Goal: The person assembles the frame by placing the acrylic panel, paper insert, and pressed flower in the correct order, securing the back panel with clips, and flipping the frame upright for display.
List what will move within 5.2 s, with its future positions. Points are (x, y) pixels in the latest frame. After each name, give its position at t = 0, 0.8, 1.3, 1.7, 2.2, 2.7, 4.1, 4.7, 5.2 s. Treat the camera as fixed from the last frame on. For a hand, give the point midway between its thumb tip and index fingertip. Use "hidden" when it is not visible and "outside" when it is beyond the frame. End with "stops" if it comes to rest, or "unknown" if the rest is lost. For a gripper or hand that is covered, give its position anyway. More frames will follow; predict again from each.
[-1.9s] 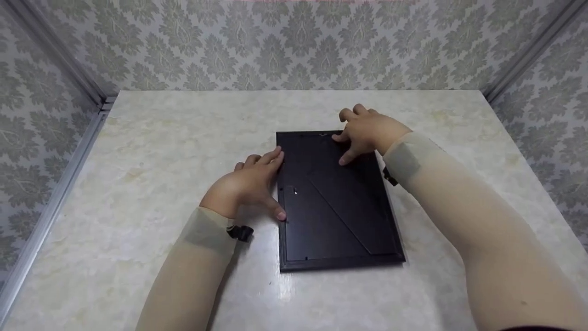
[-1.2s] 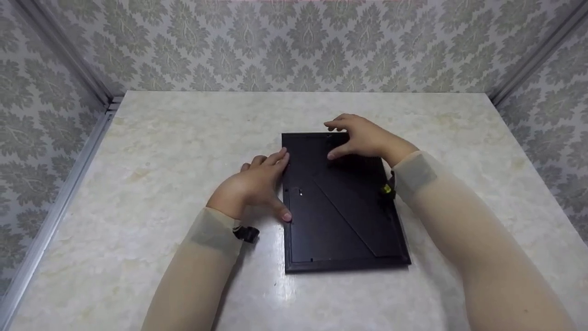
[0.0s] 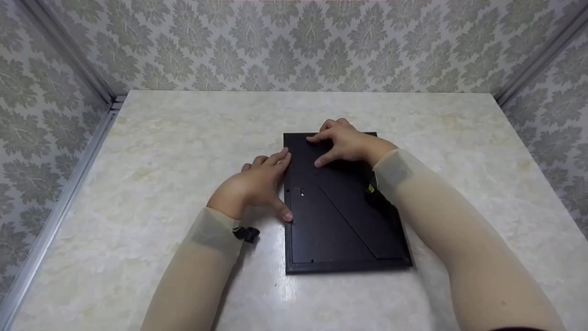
black picture frame with pressed flowers: (342, 200) (342, 200) (342, 200) (342, 200) (339, 200) (345, 188) (358, 148) (357, 126) (357, 110)
left hand: (288, 183) (287, 182) (284, 182) (280, 184) (284, 183) (289, 170) (298, 156) (295, 144) (294, 140)
right hand: (306, 150) (302, 148) (335, 176) (348, 216) (347, 205) (356, 195) (377, 175) (378, 167) (381, 168)

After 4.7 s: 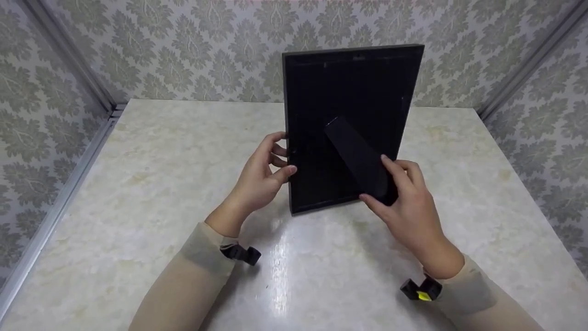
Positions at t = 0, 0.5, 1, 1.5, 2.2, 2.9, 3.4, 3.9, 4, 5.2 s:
black picture frame with pressed flowers: (346, 134) (346, 119) (343, 116) (344, 126) (343, 128) (355, 131) (358, 141) (359, 147) stops
left hand: (288, 151) (287, 147) (280, 147) (276, 148) (273, 151) (289, 173) (324, 201) (331, 206) (325, 199) (297, 133)
right hand: (366, 174) (369, 174) (357, 180) (350, 187) (433, 107) (420, 85) (398, 67) (403, 67) (410, 71) (420, 143)

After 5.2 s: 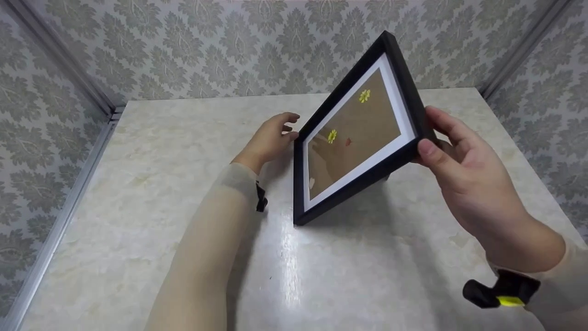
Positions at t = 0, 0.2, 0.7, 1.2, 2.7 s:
black picture frame with pressed flowers: (354, 137) (353, 137) (353, 136) (357, 127) (340, 107)
left hand: (294, 124) (299, 127) (294, 132) (282, 141) (284, 160)
right hand: (412, 125) (408, 125) (420, 117) (441, 83) (396, 27)

